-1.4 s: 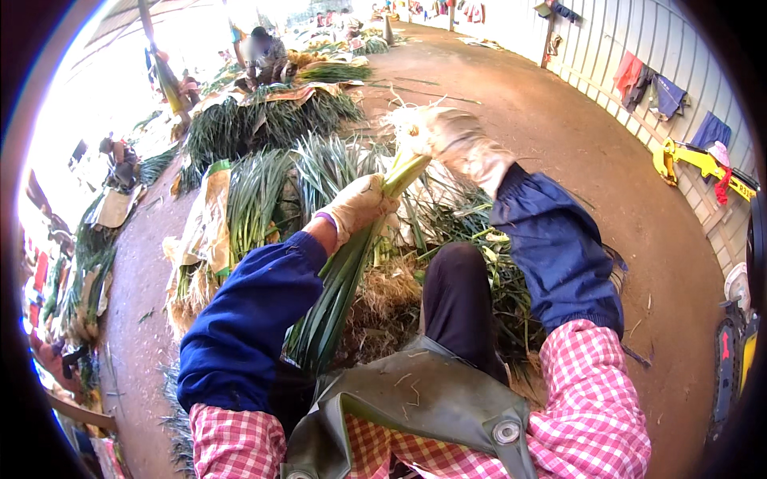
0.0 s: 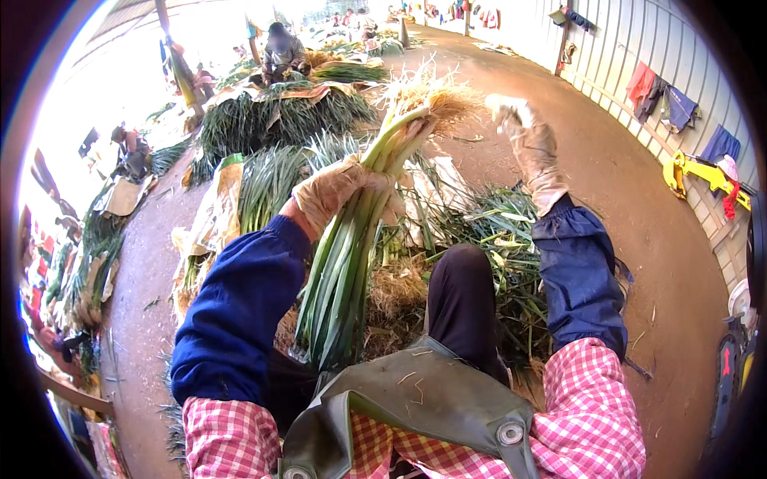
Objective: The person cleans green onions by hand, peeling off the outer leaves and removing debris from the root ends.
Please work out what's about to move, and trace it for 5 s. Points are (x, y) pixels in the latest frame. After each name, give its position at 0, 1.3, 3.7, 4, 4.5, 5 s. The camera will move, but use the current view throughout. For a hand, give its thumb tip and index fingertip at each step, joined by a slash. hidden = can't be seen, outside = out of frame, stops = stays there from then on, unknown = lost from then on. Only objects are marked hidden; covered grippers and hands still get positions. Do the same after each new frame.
bunch of peeled green onions: (363, 216) (368, 166) hidden (145, 384) (251, 434) (256, 443)
left hand: (393, 178)/(408, 178) (386, 144)/(376, 133) (97, 329)/(81, 305) (192, 395)/(177, 373) (265, 444)/(256, 422) (248, 456)/(243, 453)
right hand: (504, 116)/(502, 112) (540, 127)/(540, 125) (406, 200)/(410, 213) (412, 216)/(418, 224) (410, 240)/(418, 243) (412, 248)/(419, 252)

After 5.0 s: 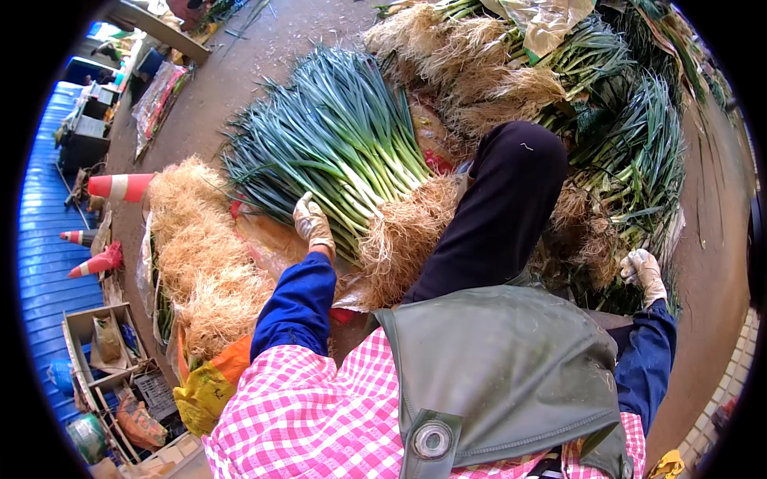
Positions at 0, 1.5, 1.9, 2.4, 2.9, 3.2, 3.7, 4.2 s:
bunch of unpeeled green onions: hidden (621, 180) (625, 188) (659, 192) (649, 171) (631, 182) (619, 183) (632, 163)
left hand: (310, 201)/(308, 193) (565, 178)/(556, 156) (584, 196)/(560, 180) (650, 213)/(652, 219) (629, 240)/(638, 252) (600, 232)/(606, 243) (543, 191)/(543, 198) (605, 196)/(610, 197)
right hand: (630, 251)/(628, 259) (611, 229)/(625, 243) (621, 224)/(614, 222) (668, 246)/(656, 235) (620, 203)/(628, 193) (578, 201)/(595, 183) (611, 205)/(627, 203) (622, 194)/(626, 189)

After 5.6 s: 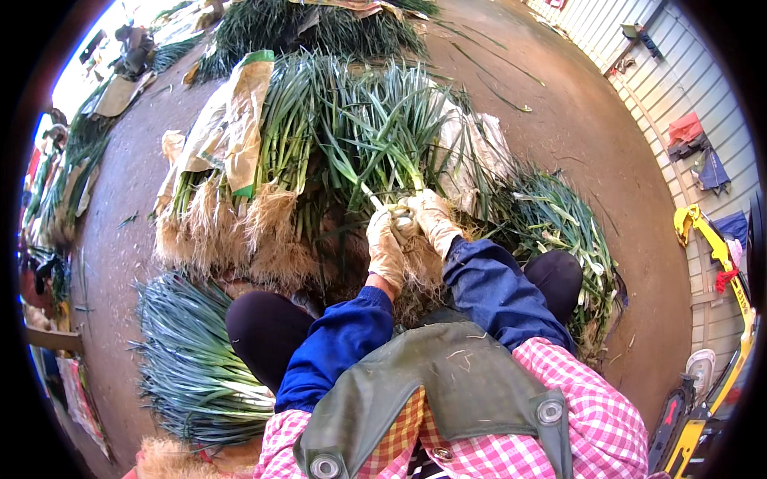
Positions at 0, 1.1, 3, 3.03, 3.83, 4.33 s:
bunch of unpeeled green onions: (398, 162) (409, 182) stops
small handful of green onions: (374, 201) (381, 224) (381, 225) (379, 226) (374, 228) (379, 232)
left hand: (387, 210)/(399, 209) (392, 247)/(406, 241) (385, 234)/(405, 234) (381, 235)/(400, 235) (389, 242)/(409, 243) (389, 241)/(411, 240)
right hand: (403, 200)/(415, 199) (393, 255)/(399, 235) (616, 228)/(622, 228) (605, 224)/(612, 222) (409, 206)/(412, 200) (415, 215)/(401, 222)

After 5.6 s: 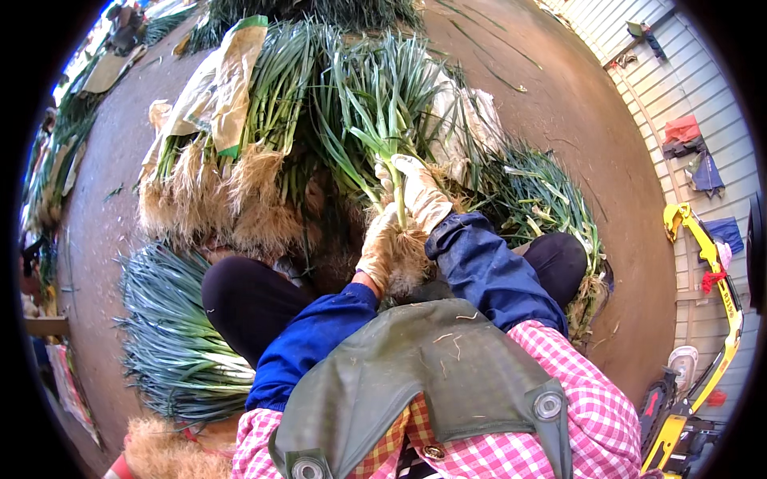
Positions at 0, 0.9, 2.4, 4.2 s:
small handful of green onions: (378, 195) (370, 195) (392, 205) (374, 185)
left hand: (392, 205)/(401, 207) (386, 215)/(386, 210) (407, 233)/(417, 233) (383, 229)/(388, 223)
right hand: (397, 159)/(387, 158) (387, 226)/(385, 218) (411, 197)/(397, 210) (368, 185)/(363, 185)

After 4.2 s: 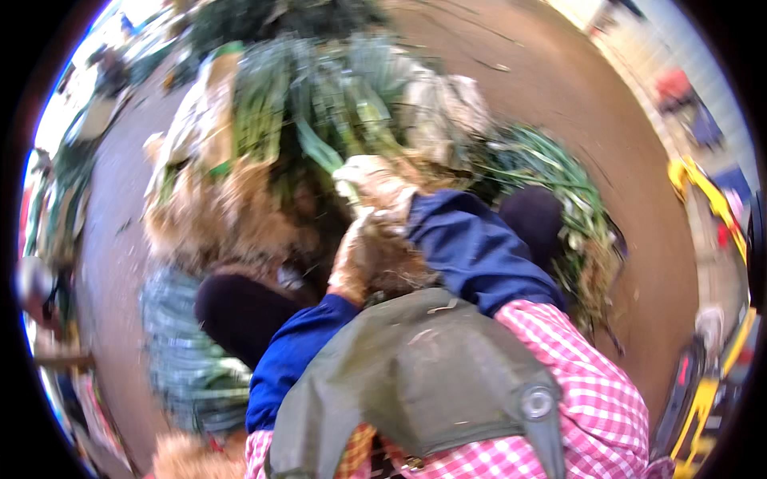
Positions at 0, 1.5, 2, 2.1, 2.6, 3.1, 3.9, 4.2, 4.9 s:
small handful of green onions: (348, 180) (343, 192) (349, 175) (353, 162) (355, 162) (341, 191) (322, 188) (326, 187) (312, 183)
left hand: (363, 219)/(367, 213) (342, 203)/(370, 207) (382, 217)/(384, 222) (392, 226)/(394, 227) (386, 221)/(389, 226) (358, 208)/(366, 204) (332, 190)/(357, 183) (337, 194)/(359, 190) (329, 194)/(344, 191)
right hand: (341, 181)/(338, 182) (358, 190)/(356, 192) (346, 180)/(342, 199) (349, 169)/(344, 189) (355, 180)/(354, 196) (367, 222)/(372, 218) (395, 225)/(404, 220) (352, 221)/(345, 225) (384, 120)/(388, 123)

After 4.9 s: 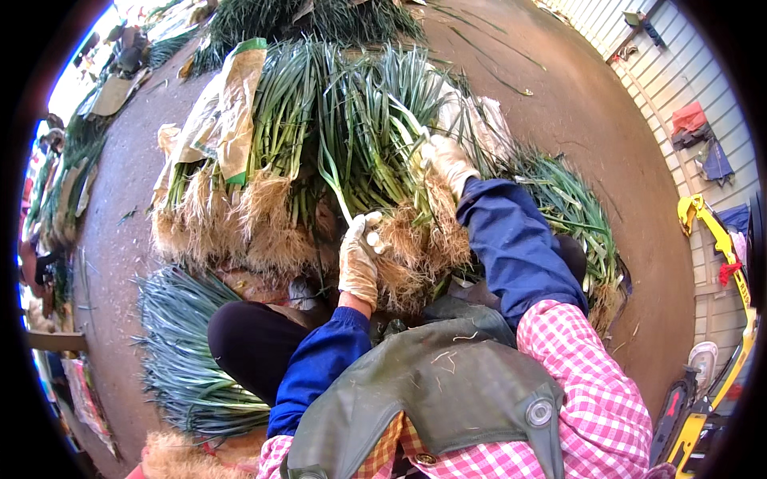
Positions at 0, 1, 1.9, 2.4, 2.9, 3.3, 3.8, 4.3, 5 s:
small handful of green onions: (343, 204) (348, 208) (338, 208) (345, 205) (343, 206) (351, 206) (364, 217) (368, 212) (374, 217)
long green onion: (413, 126) hidden (436, 124) (589, 64) hidden (402, 114) (379, 197) (374, 193) (373, 193)
left hand: (360, 218)/(375, 217) (362, 217)/(375, 216) (356, 219)/(372, 216) (366, 215)/(380, 214) (366, 214)/(381, 214) (370, 216)/(384, 214) (391, 230)/(398, 228) (395, 233)/(401, 231) (398, 231)/(404, 238)
right hand: (423, 145)/(426, 148) (556, 185)/(553, 183) (471, 136)/(475, 134) (692, 94)/(686, 81) unknown

